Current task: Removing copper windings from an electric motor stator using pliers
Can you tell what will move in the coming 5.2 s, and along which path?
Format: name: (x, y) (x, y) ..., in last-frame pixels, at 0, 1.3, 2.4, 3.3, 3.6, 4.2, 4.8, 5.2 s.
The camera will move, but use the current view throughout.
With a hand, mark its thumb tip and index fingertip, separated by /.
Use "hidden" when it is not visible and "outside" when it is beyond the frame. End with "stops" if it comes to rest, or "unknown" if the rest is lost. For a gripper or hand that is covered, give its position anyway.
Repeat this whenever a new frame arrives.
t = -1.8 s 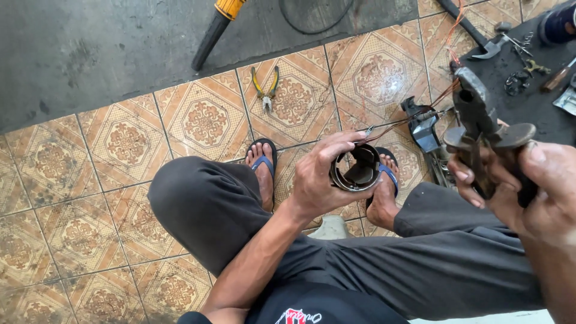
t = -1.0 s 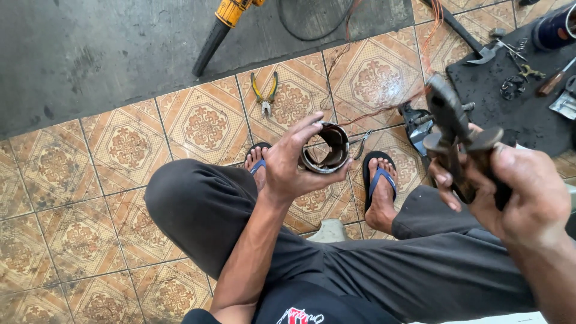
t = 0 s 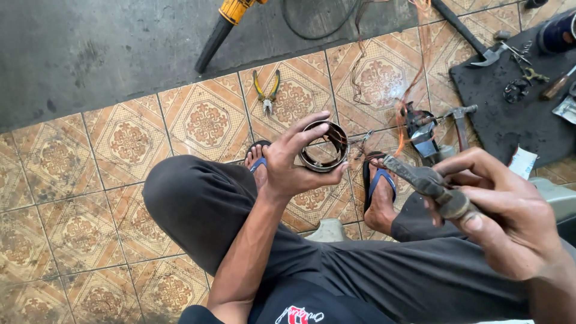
dark cylindrical motor stator: (323, 147) (316, 145) (328, 155) (284, 131) (296, 134) (313, 139) (317, 141) (317, 137)
large dark-handled pliers: (438, 192) (385, 209) (441, 205) (368, 167) (348, 180) (340, 166) (347, 164) (344, 163)
bundle of copper winding wire: (416, 72) (372, 145) (434, 110) (232, 46) (266, 33) (313, 47) (318, 50) (320, 48)
left hand: (341, 163)/(328, 127) (338, 159)/(298, 131) (350, 165)/(331, 140) (253, 115)/(265, 109) (268, 114)/(282, 110) (290, 112)/(299, 121) (296, 115)/(303, 124) (290, 109)/(300, 117)
right hand: (460, 218)/(434, 205) (413, 228)/(375, 225) (474, 223)/(466, 242) (401, 202)/(397, 174) (382, 212)/(371, 181) (359, 156)/(347, 168) (353, 145)/(355, 177) (351, 158)/(357, 191)

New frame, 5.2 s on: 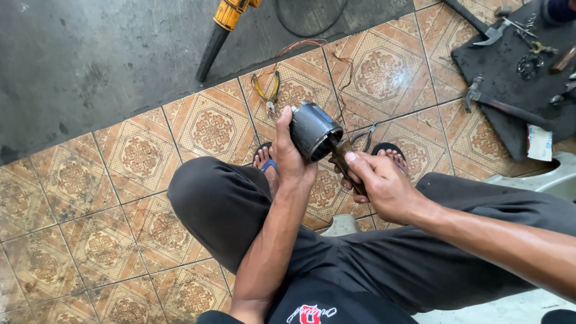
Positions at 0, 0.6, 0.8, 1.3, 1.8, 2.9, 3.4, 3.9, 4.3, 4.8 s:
dark cylindrical motor stator: (315, 131) (287, 122) (290, 121) (300, 126) (319, 136) (308, 125) (329, 132) (323, 136) (332, 141) (348, 145)
large dark-handled pliers: (343, 155) (330, 188) (364, 174) (408, 158) (361, 111) (359, 122) (366, 108) (362, 112) (486, 47) (521, 55)
bundle of copper winding wire: (308, 42) (279, 136) hidden hidden hidden hidden hidden hidden hidden hidden
left hand: (284, 106)/(297, 114) (254, 109)/(271, 111) (261, 107)/(275, 101) (318, 128)/(295, 108) (343, 132)/(313, 110) (277, 105)/(292, 117) (301, 106)/(320, 117) (292, 115)/(317, 130) (311, 124)/(325, 125) (332, 122)/(361, 131)
right hand: (349, 149)/(358, 182) (345, 203)/(359, 218) (385, 182)/(377, 191) (417, 166)/(430, 168) (355, 145)/(378, 139) (340, 161)/(366, 151) (347, 150)/(376, 144) (355, 146)/(373, 149) (453, 94)/(483, 103) (493, 103)/(509, 104)

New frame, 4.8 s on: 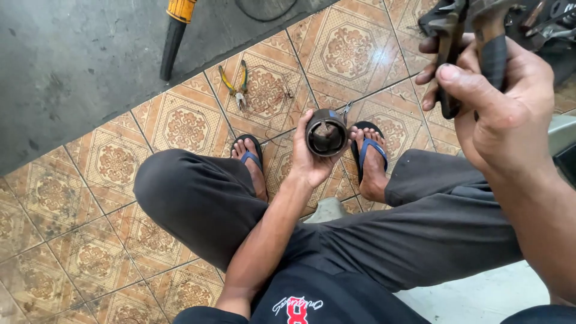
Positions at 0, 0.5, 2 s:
large dark-handled pliers: (468, 22) (449, 39) (388, 48)
left hand: (308, 112)/(338, 118) (305, 112)/(331, 115) (369, 90)/(369, 104)
right hand: (449, 73)/(463, 72) (432, 86)/(447, 92) (384, 65)/(384, 88)

